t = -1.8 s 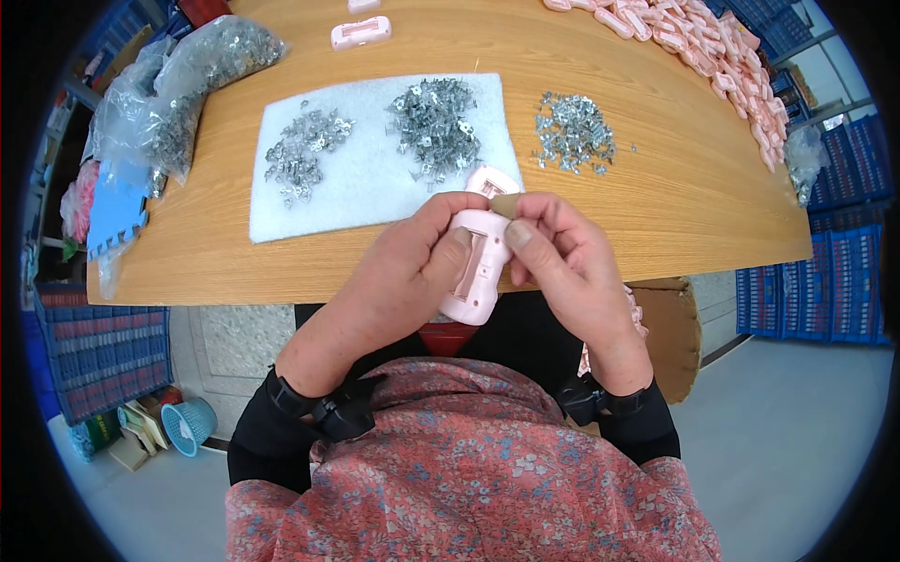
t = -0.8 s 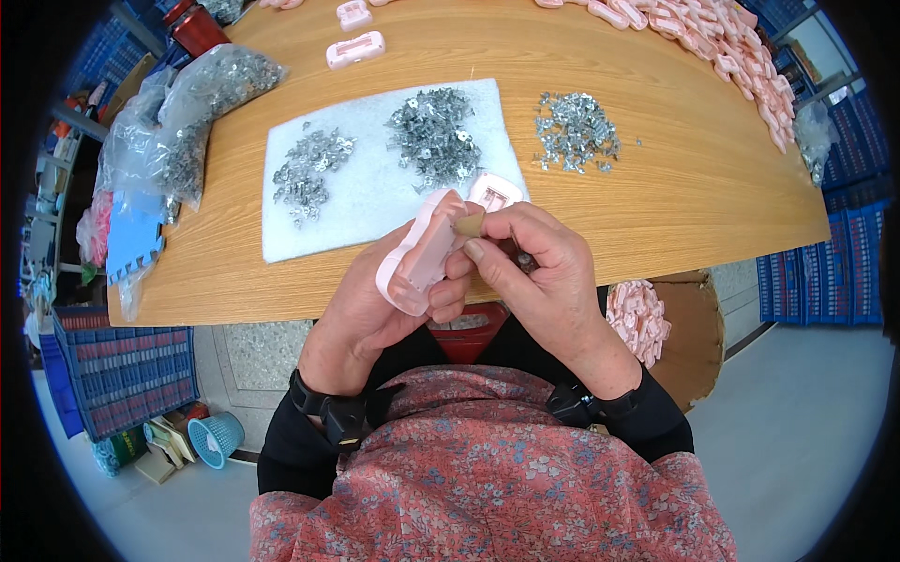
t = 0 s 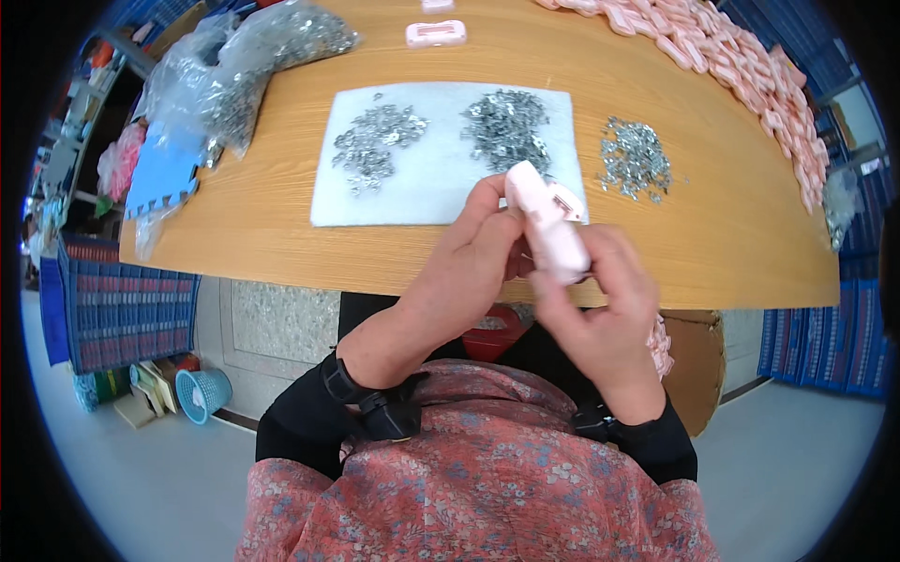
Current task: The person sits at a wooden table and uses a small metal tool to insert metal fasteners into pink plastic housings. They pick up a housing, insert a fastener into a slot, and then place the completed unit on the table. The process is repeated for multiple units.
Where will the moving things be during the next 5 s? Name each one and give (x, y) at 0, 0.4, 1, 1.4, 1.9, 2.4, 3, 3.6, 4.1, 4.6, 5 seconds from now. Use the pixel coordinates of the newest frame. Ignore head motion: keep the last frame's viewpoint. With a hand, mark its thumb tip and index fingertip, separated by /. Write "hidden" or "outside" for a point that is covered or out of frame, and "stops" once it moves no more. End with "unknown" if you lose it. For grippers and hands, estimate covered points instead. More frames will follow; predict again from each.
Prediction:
pink plastic housing: (547, 222) (467, 300) (354, 261) (356, 252) (370, 235) (383, 239) (387, 230) (374, 149) (359, 192) (383, 196) (388, 192)
small metal screwdriver: (559, 275) (545, 280) (396, 166) (399, 159) (425, 125) (384, 199) (436, 162) (451, 198) (436, 130) (469, 111) (469, 130)
small metal fastener: hidden hidden hidden hidden (398, 171) hidden hidden hidden hidden (445, 149) (434, 170)
left hand: (522, 219)/(538, 190) (472, 262)/(517, 230) (320, 223)/(382, 210) (324, 216)/(380, 201) (332, 197)/(393, 186) (352, 196)/(409, 199) (351, 191)/(409, 185) (386, 147)/(383, 113) (350, 168)/(381, 149) (380, 172)/(402, 152) (394, 174)/(405, 147)
right hand: (536, 272)/(563, 235) (489, 308)/(488, 286) (403, 174)/(411, 166) (401, 164)/(411, 158) (404, 168)/(424, 174) (392, 207)/(403, 197) (413, 178)/(421, 170) (440, 156)/(415, 165) (423, 159)/(419, 159) (446, 134)/(436, 146) (442, 164)/(431, 163)

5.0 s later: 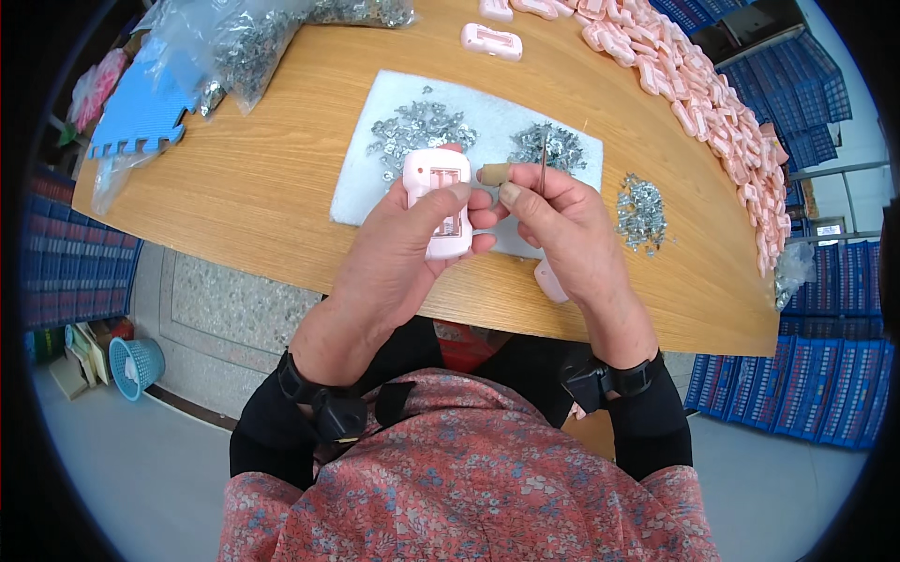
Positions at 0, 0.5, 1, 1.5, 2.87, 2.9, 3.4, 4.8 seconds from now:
pink plastic housing: (439, 204) (445, 198) (452, 220) (468, 236) (481, 257) (474, 254) (447, 256) (480, 234)
small metal screwdriver: (543, 166) (543, 195) (548, 199) (497, 198) (567, 197) (568, 199) (546, 215) hidden
left hand: (460, 189)/(461, 158) (481, 194)/(469, 151) (424, 173)/(479, 168) (441, 181)/(496, 190) (479, 225)/(497, 204) (478, 223)/(497, 206) (457, 212)/(504, 216) (496, 213)/(499, 170)
right hand: (509, 191)/(490, 185) (499, 205)/(493, 191) (515, 207)/(519, 200) (503, 219)/(510, 202) (524, 217)/(515, 212) (528, 215)/(518, 206) (501, 235)/(502, 205) (555, 270)/(555, 248)

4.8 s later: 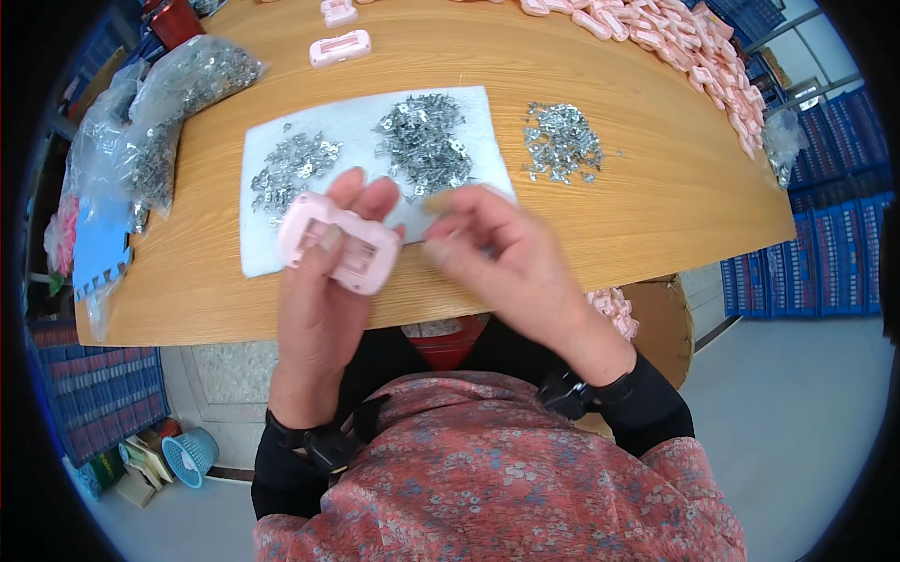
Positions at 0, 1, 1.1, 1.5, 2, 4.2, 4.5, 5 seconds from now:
pink plastic housing: (340, 244) (258, 279) (259, 277) (269, 272) (348, 231) (399, 278) (409, 276) (417, 283)
small metal screwdriver: hidden (430, 171) (423, 176) (411, 182) (433, 221) (422, 220) (447, 202) (448, 208)
left hand: (329, 223)/(348, 174) (264, 266)/(281, 226) (264, 264)/(282, 224) (283, 254)/(300, 222) (378, 215)/(393, 188) (363, 211)/(437, 246) (352, 208)/(423, 223) (402, 255)/(411, 226)
right hand: (434, 247)/(435, 223) (438, 191)/(436, 177) (438, 196)/(439, 185) (413, 192)/(412, 181) (412, 211)/(411, 195) (412, 238)/(414, 223) (415, 223)/(414, 229) (421, 232)/(422, 228)

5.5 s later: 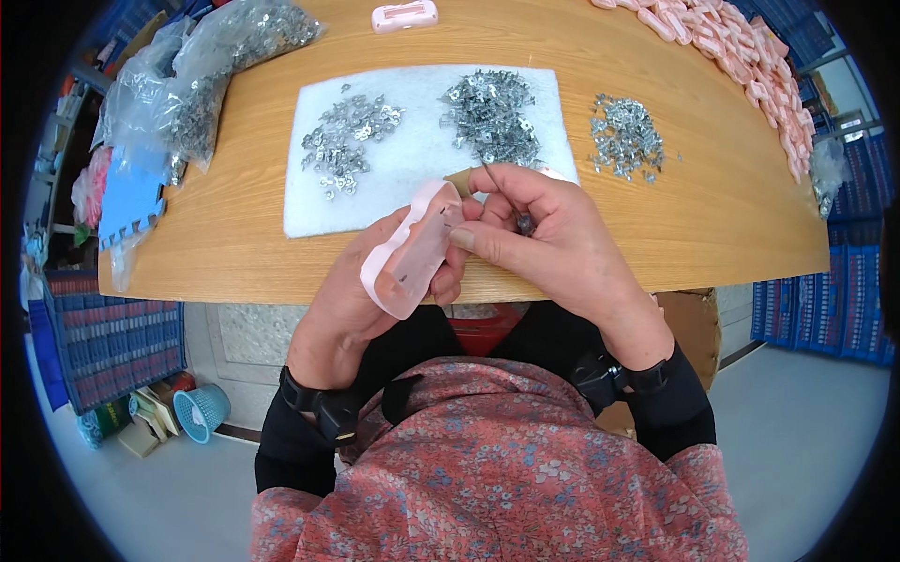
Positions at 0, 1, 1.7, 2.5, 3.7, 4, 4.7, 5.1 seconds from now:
pink plastic housing: (412, 250) (620, 264) hidden hidden hidden hidden hidden hidden
pink plastic housing: (404, 15) (404, 15) (404, 15) (404, 15) outside (529, 6) (403, 254) (408, 252)
small metal screwdriver: (508, 200) (708, 246) (713, 224) (716, 207) (713, 211) (715, 212) (707, 236) (704, 188)
left hand: (417, 215)/(470, 209) (434, 217)/(448, 189) (407, 204)/(416, 175) (435, 191)/(446, 179) (418, 10)/outside (540, 32)/(533, 5) (426, 233)/(418, 204) (430, 240)/(419, 204)
right hand: (462, 230)/(457, 200) (667, 256)/(657, 245) (724, 347)/(720, 344) (704, 204)/(679, 200) (700, 206)/(677, 204) (706, 210)/(683, 201) (693, 225)/(679, 214) (693, 191)/(688, 184)

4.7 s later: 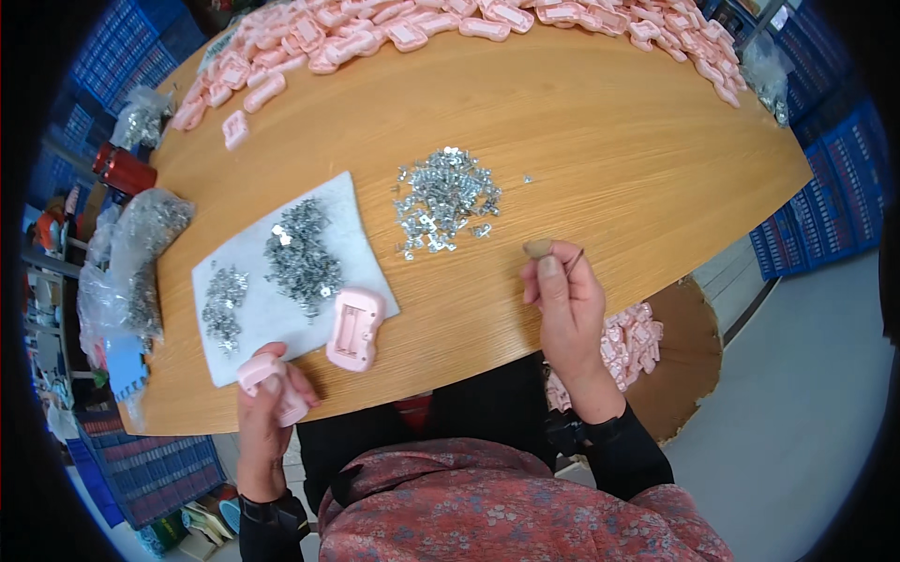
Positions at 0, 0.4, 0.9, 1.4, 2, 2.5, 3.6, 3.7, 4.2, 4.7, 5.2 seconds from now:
pink plastic housing: (273, 389) (271, 389) (273, 387) (267, 386) (267, 384) (383, 375) (424, 369) (423, 369) (399, 371) (337, 372) (301, 370)
small metal screwdriver: (574, 263) (561, 203) (536, 196) (549, 223) (525, 416) (492, 346) (509, 314) (500, 322) (436, 326) (353, 320) (307, 367)
small metal fastener: (527, 178) (527, 178) (527, 178) (527, 178) hidden hidden (470, 334) (457, 339) hidden hidden hidden
left hand: (272, 376)/(280, 344) (271, 382)/(277, 346) (276, 377)/(283, 344) (267, 376)/(272, 337) (268, 369)/(274, 335) (405, 360)/(415, 322) (382, 310)/(461, 314) (383, 310)/(460, 314) (359, 312)/(431, 331) (298, 310)/(365, 337) (260, 316)/(323, 313)
right hand: (545, 261)/(529, 253) (543, 215)/(540, 207) (546, 203)/(539, 193) (548, 236)/(543, 222) (524, 383)/(519, 375) (456, 355)/(465, 345) (482, 339)/(485, 334) (473, 342)/(470, 337) (417, 343)/(422, 333) (361, 340)/(363, 328) (315, 356)/(302, 346)

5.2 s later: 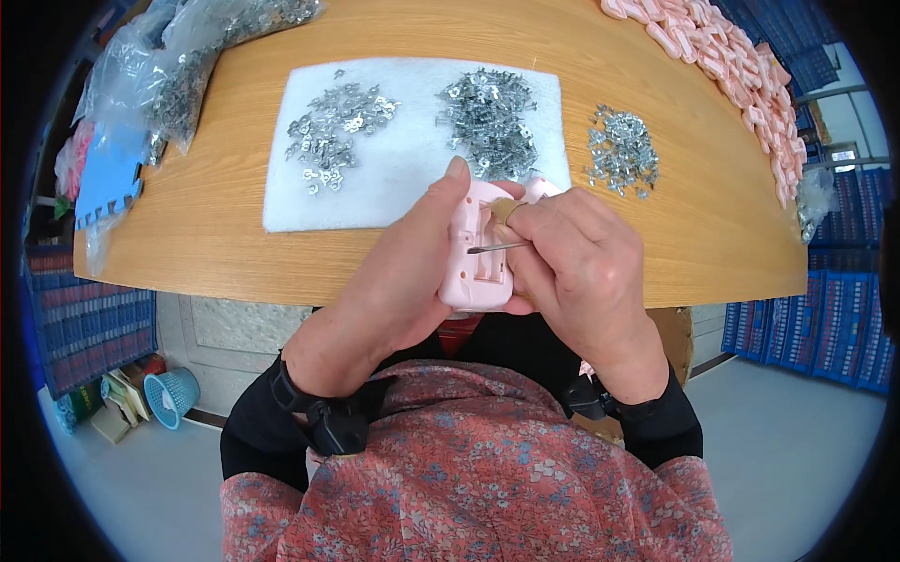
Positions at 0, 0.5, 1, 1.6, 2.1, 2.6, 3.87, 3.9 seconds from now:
pink plastic housing: (480, 246) (463, 249) (472, 255) (416, 247) (419, 250) (459, 232) (357, 218) (362, 213)
small metal screwdriver: (502, 246) (566, 180) (562, 190) (522, 203) (534, 192) (580, 203) (441, 112) (447, 118)
left hand: (454, 158)/(527, 194) (440, 173)/(500, 188) (464, 229)/(485, 197) (419, 203)/(475, 205) (430, 209)/(479, 220) (455, 190)/(483, 171) (374, 176)/(396, 152) (382, 172)/(400, 147)
right hand: (516, 236)/(521, 219) (501, 204)/(485, 193) (509, 212)/(498, 197) (478, 229)/(475, 200) (482, 217)/(484, 209) (523, 230)/(527, 192) (463, 145)/(469, 131) (465, 153)/(473, 138)

